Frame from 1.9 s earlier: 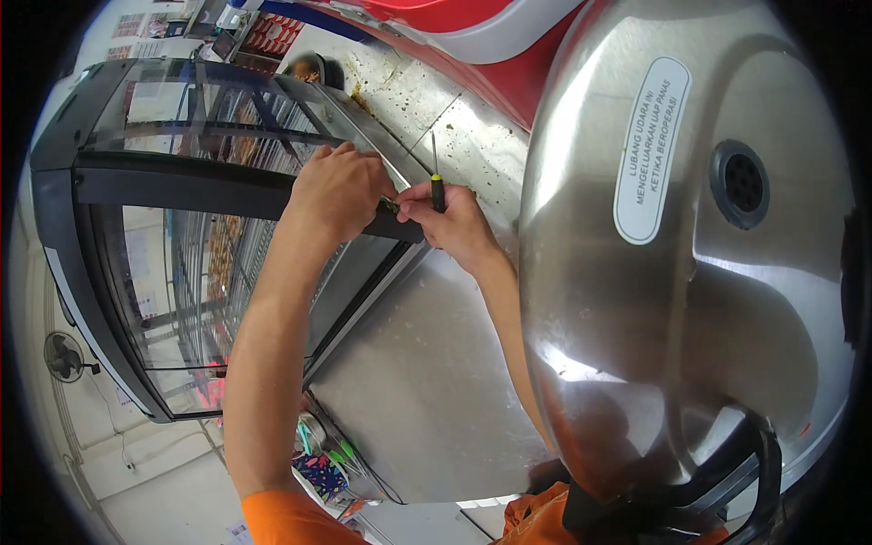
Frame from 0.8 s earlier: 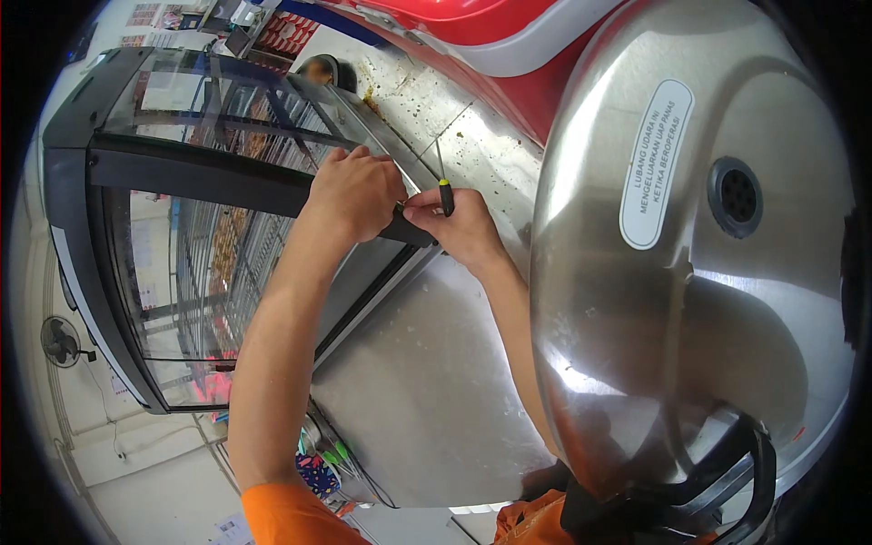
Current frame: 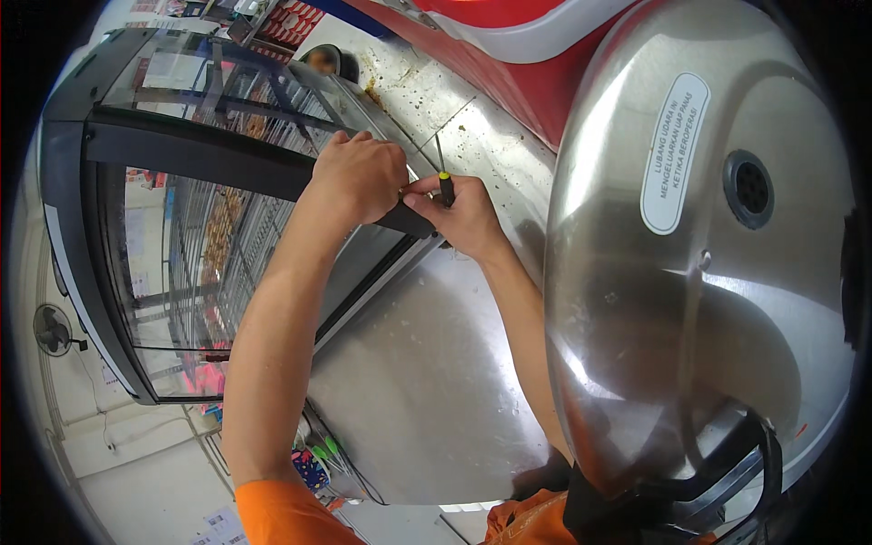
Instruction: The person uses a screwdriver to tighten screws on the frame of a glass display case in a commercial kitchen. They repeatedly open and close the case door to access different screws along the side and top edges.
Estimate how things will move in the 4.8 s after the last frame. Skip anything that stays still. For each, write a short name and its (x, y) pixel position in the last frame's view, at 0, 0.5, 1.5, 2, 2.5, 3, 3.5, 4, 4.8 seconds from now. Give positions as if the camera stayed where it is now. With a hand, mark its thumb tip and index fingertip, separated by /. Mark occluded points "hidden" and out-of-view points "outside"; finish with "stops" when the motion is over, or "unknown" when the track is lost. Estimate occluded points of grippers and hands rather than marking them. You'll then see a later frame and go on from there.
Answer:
black and yellow screwdriver: (444, 178) (436, 172) (428, 194) (433, 208) (425, 212) (438, 204) (431, 207) (426, 208) (446, 201)
left hand: (369, 188)/(396, 187) (387, 190)/(387, 193) (391, 190)/(386, 188) (391, 191)/(386, 188) (393, 191)/(386, 187) (383, 183)/(391, 189) (381, 186)/(392, 191) (382, 188)/(388, 193) (387, 199)/(400, 187)

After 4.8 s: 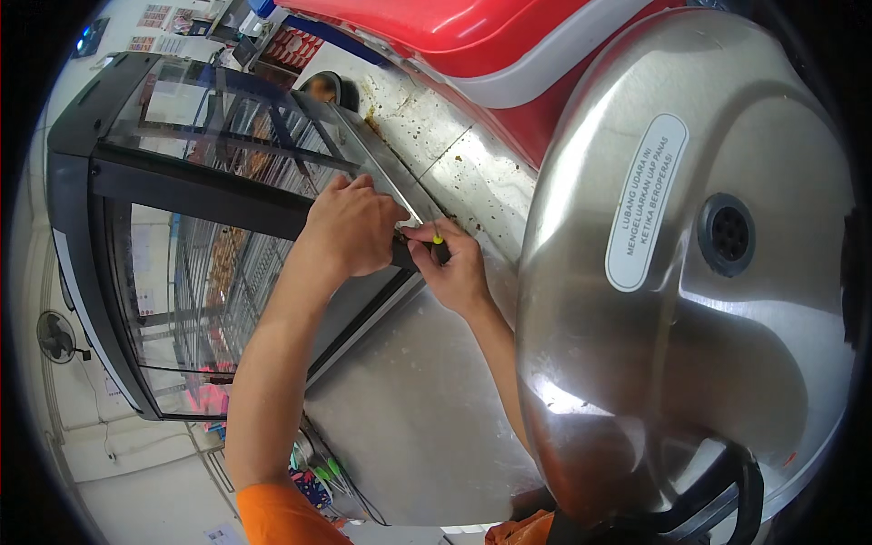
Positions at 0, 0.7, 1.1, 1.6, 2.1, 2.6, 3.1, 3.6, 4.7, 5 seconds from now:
black and yellow screwdriver: (437, 240) (437, 242) (440, 246) (434, 225) (434, 222) (429, 219) (419, 232) (427, 233) (422, 239) (432, 236)
left hand: (380, 240)/(392, 228) (390, 232)/(383, 233) (383, 229)/(397, 232) (374, 227)/(399, 232) (372, 225)/(401, 231) (377, 224)/(402, 226) (383, 220)/(400, 222) (382, 225)/(400, 229) (397, 224)/(395, 218) (398, 220)/(394, 215)
right hand: (413, 246)/(405, 233) (430, 258)/(413, 239) (426, 256)/(410, 237) (400, 240)/(405, 233) (405, 237)/(408, 235) (399, 240)/(405, 234) (401, 239)/(404, 232) stops

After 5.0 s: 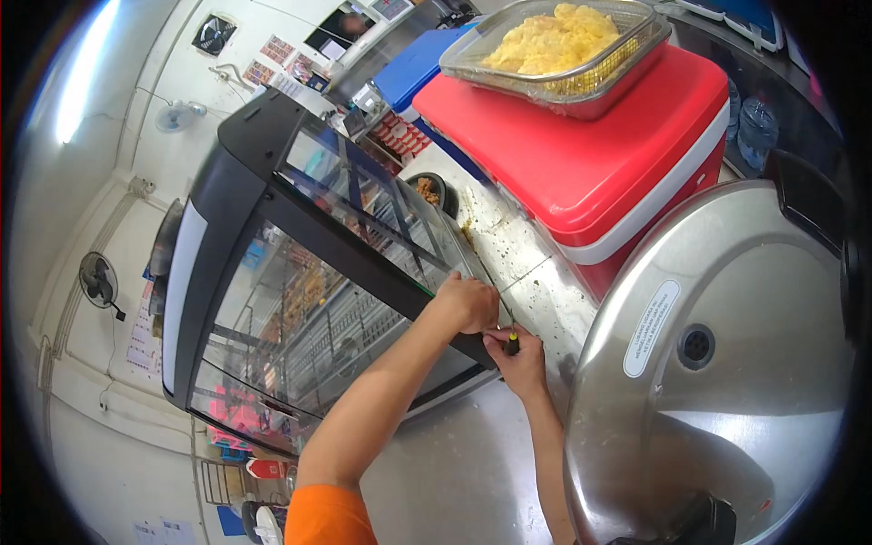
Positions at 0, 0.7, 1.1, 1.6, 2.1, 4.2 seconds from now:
left hand: (488, 319)/(484, 314) (489, 325)/(483, 317) (490, 325)/(484, 318) (492, 321)/(486, 315) (490, 326)/(487, 313) (477, 338)/(500, 306)

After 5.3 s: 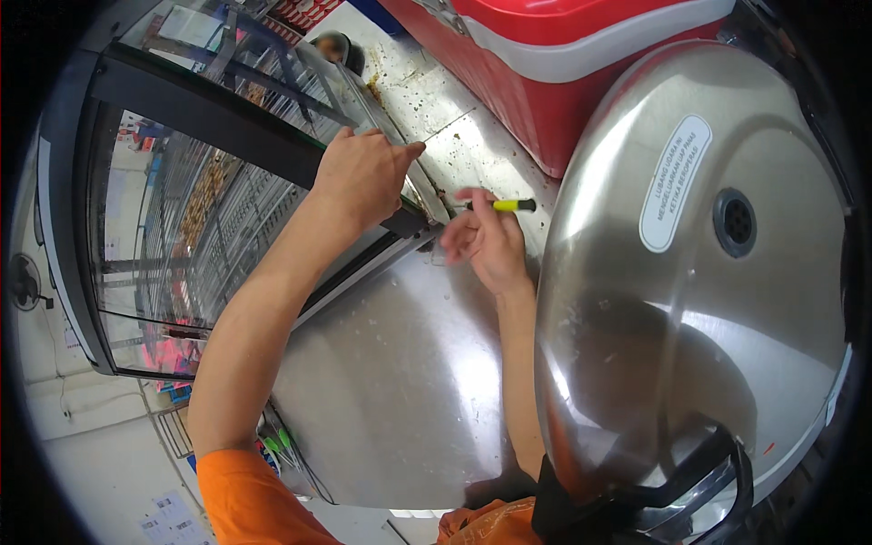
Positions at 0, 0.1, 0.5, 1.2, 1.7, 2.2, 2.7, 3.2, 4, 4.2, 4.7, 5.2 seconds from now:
black and yellow screwdriver: (477, 206) (463, 195) (469, 173) (449, 166) (444, 163) (441, 160) (435, 162) (441, 166) (434, 165) (442, 164) (449, 168) (445, 178)
right hand: (482, 193)/(450, 188) (475, 185)/(444, 188) (454, 170)/(446, 172) (432, 165)/(426, 170) (425, 161)/(425, 167) (426, 158)/(419, 149) (448, 147)/(441, 139) (450, 150)/(445, 147) (442, 159)/(426, 155) (428, 155)/(434, 148) (465, 149)/(455, 144) (461, 159)/(454, 164)

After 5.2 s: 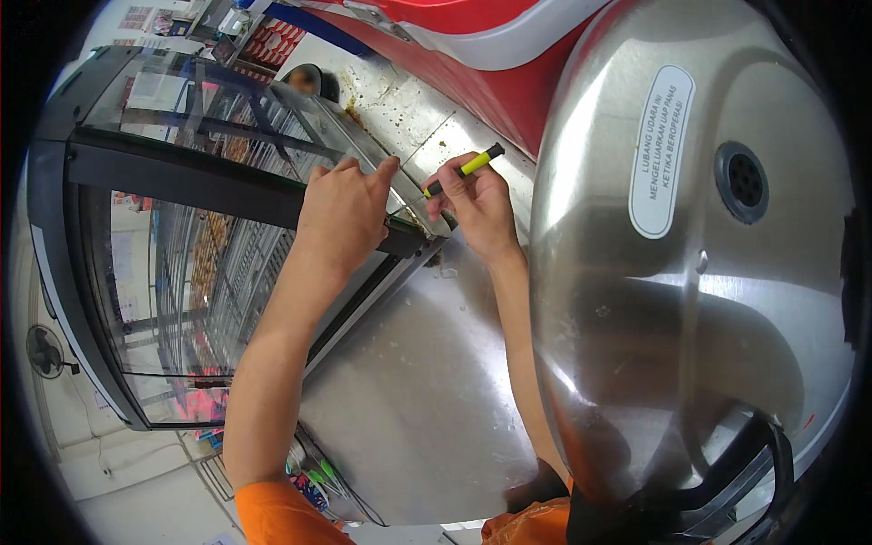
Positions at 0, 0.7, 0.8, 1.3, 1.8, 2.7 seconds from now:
left hand: (375, 231)/(390, 161) (373, 232)/(389, 163) (372, 231)/(390, 162) (374, 229)/(390, 162) (373, 219)/(391, 162) (376, 242)/(400, 220)
right hand: (446, 167)/(441, 174) (442, 168)/(435, 175) (443, 170)/(436, 179) (412, 158)/(436, 169) (411, 168)/(411, 169) (401, 162)/(416, 177)

